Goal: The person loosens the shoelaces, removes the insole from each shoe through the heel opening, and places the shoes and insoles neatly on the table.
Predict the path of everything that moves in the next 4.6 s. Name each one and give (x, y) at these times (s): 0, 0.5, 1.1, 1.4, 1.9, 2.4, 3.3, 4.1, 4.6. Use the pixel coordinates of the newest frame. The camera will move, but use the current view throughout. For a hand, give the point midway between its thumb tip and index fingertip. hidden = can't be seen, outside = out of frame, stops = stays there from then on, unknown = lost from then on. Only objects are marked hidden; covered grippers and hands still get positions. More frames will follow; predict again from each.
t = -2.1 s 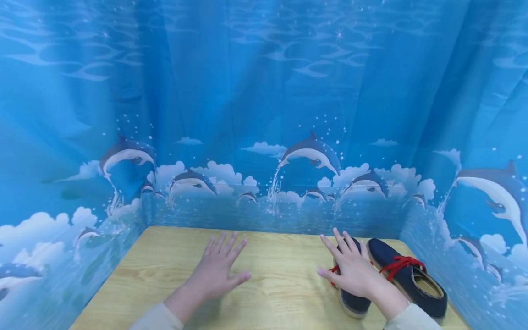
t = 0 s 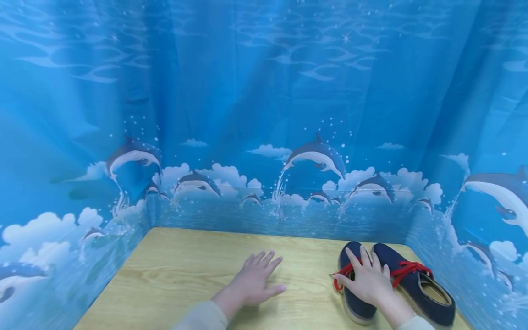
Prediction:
navy shoe with red laces: (356, 284) (356, 284) (357, 283) (356, 283) (346, 282) (339, 283) (331, 285) (329, 286) (319, 288)
left hand: (284, 272) (300, 275) (312, 270) (316, 270) (321, 271) (322, 271) (314, 274) (311, 276) (300, 280)
right hand: (340, 261) (340, 264) (346, 269) (345, 271) (339, 277) (332, 285) (326, 291) (335, 288) (325, 290)

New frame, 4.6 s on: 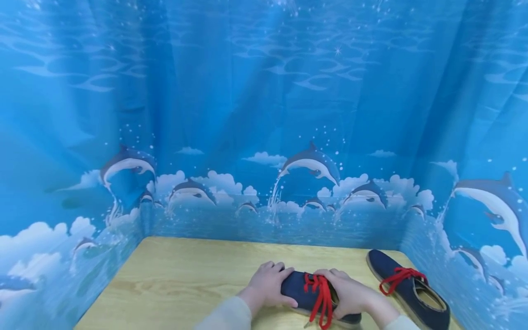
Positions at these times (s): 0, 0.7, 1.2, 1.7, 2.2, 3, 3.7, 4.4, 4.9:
navy shoe with red laces: (315, 295) (296, 297) (287, 299) (280, 301) (279, 301) stops
left hand: (297, 287) (277, 293) (267, 296) (260, 299) (259, 298) (255, 299) stops
right hand: (321, 297) (301, 298) (292, 300) (285, 299) (297, 297) (294, 296) (285, 275) (278, 282) (284, 269)

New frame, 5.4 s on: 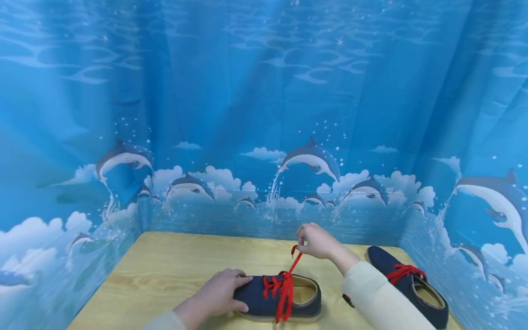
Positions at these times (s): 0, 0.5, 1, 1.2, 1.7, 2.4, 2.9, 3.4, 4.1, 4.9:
right hand: (300, 249) (323, 251) (320, 262) (315, 258) (292, 263) (288, 274) (291, 246) (302, 232) (303, 258) (299, 260)

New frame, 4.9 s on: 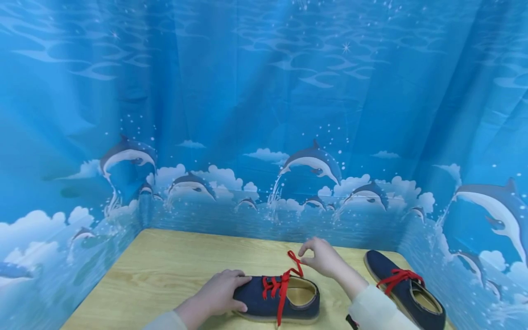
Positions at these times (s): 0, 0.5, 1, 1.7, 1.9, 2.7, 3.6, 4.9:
right hand: (299, 261) (293, 272) (287, 285) (283, 289) (284, 281) (297, 249) (322, 235) (300, 261)

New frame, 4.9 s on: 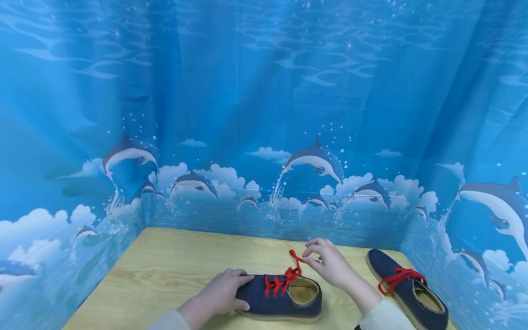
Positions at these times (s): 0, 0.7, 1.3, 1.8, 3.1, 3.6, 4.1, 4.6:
right hand: (302, 260) (295, 272) (293, 279) (300, 260) (312, 238) (306, 243) (302, 252) (300, 263)

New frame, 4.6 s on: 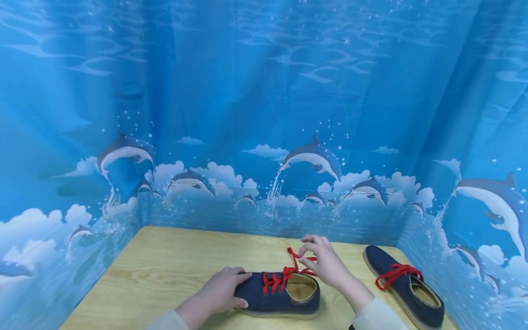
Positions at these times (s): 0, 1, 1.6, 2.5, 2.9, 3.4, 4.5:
right hand: (298, 261) (284, 283) (282, 283) (293, 283) (283, 284) (283, 269) (318, 230)

